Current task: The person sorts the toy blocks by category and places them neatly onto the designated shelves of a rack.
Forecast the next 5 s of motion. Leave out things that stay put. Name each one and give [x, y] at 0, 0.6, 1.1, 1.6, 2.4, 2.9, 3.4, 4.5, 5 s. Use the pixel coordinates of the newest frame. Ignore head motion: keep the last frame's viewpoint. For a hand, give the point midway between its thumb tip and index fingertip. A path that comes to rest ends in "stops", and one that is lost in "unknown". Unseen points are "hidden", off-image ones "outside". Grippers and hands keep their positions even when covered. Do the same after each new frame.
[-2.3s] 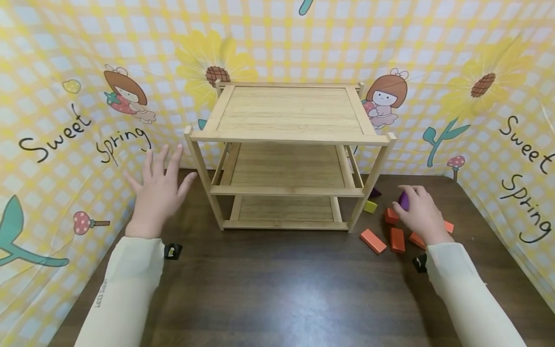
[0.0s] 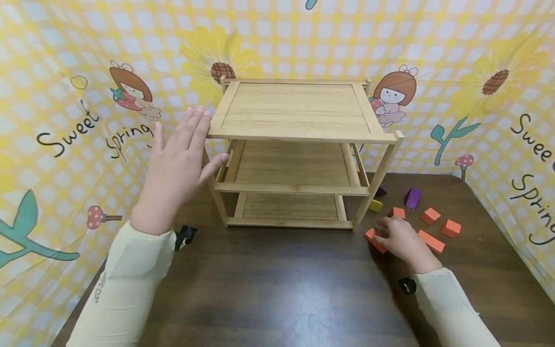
long orange rectangular block: [376, 240] [375, 237] [374, 237] [374, 237] [377, 232] [379, 229] [381, 225] [383, 216] [382, 211]
right hand: [364, 230] [363, 235] [362, 237] [362, 237] [365, 230] [365, 229] [366, 224] [367, 214] [366, 210]

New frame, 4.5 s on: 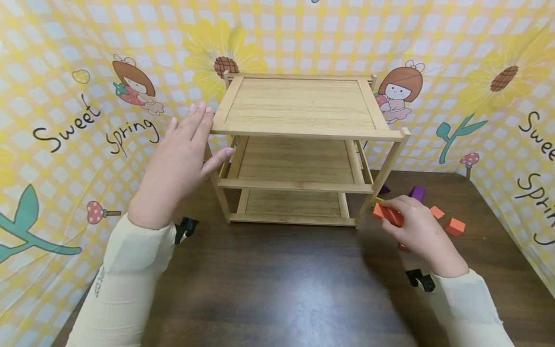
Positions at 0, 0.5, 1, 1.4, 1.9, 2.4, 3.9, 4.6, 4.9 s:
long orange rectangular block: [387, 214] [387, 209] [383, 201] [382, 195] [382, 186] [384, 176] [384, 146] [381, 129] [379, 121]
right hand: [371, 212] [370, 208] [368, 199] [369, 194] [369, 185] [371, 177] [373, 147] [370, 129] [367, 122]

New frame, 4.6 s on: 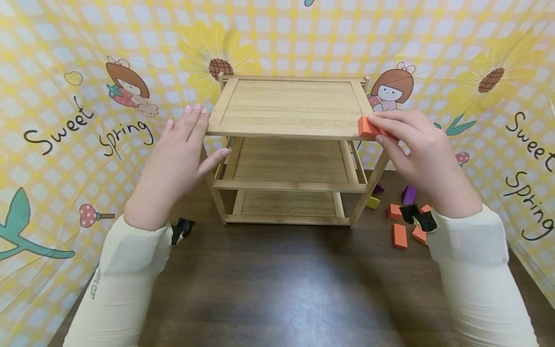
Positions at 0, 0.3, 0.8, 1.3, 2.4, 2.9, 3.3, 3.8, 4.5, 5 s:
long orange rectangular block: [374, 129] [372, 121] [366, 124] [363, 125] [361, 126] [362, 126] stops
right hand: [363, 130] [359, 123] [354, 124] [349, 125] [348, 126] [351, 126] [359, 126] [379, 131] [406, 147] [407, 170]

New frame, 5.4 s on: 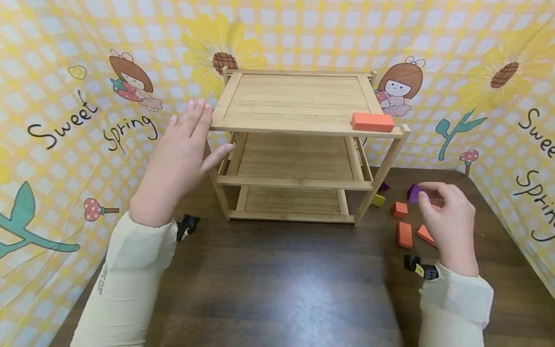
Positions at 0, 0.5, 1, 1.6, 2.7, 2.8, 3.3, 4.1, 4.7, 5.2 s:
long orange rectangular block: [404, 235] [404, 235] [404, 235] [404, 235] [404, 234] [404, 234] [404, 234] [405, 234] [406, 227] [403, 221]
right hand: [408, 189] [398, 204] [394, 215] [393, 226] [394, 233] [393, 234] [392, 235] [395, 230] [396, 226] [392, 221]

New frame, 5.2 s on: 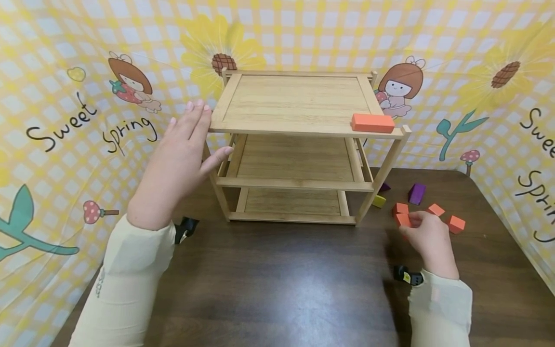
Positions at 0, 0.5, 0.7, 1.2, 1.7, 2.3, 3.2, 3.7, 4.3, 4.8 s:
long orange rectangular block: [404, 223] [404, 217] [403, 215] [399, 211] [395, 208] [389, 202] [383, 196] [380, 192] [375, 184] [372, 178]
right hand: [393, 222] [393, 217] [391, 215] [387, 210] [385, 206] [379, 199] [372, 194] [368, 189] [363, 182] [360, 176]

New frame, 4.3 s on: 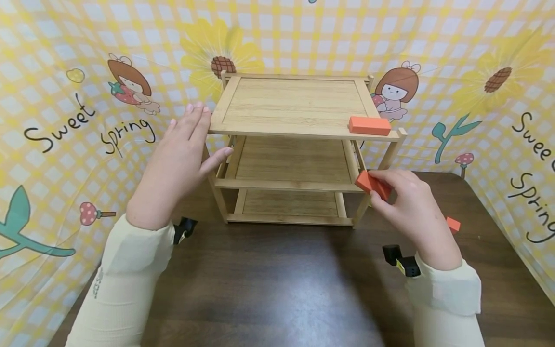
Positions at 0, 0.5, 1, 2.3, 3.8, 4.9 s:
long orange rectangular block: [372, 185] [369, 179] [366, 172] [352, 155] [331, 126] [310, 120]
right hand: [361, 184] [358, 177] [355, 170] [343, 154] [322, 127] [300, 120]

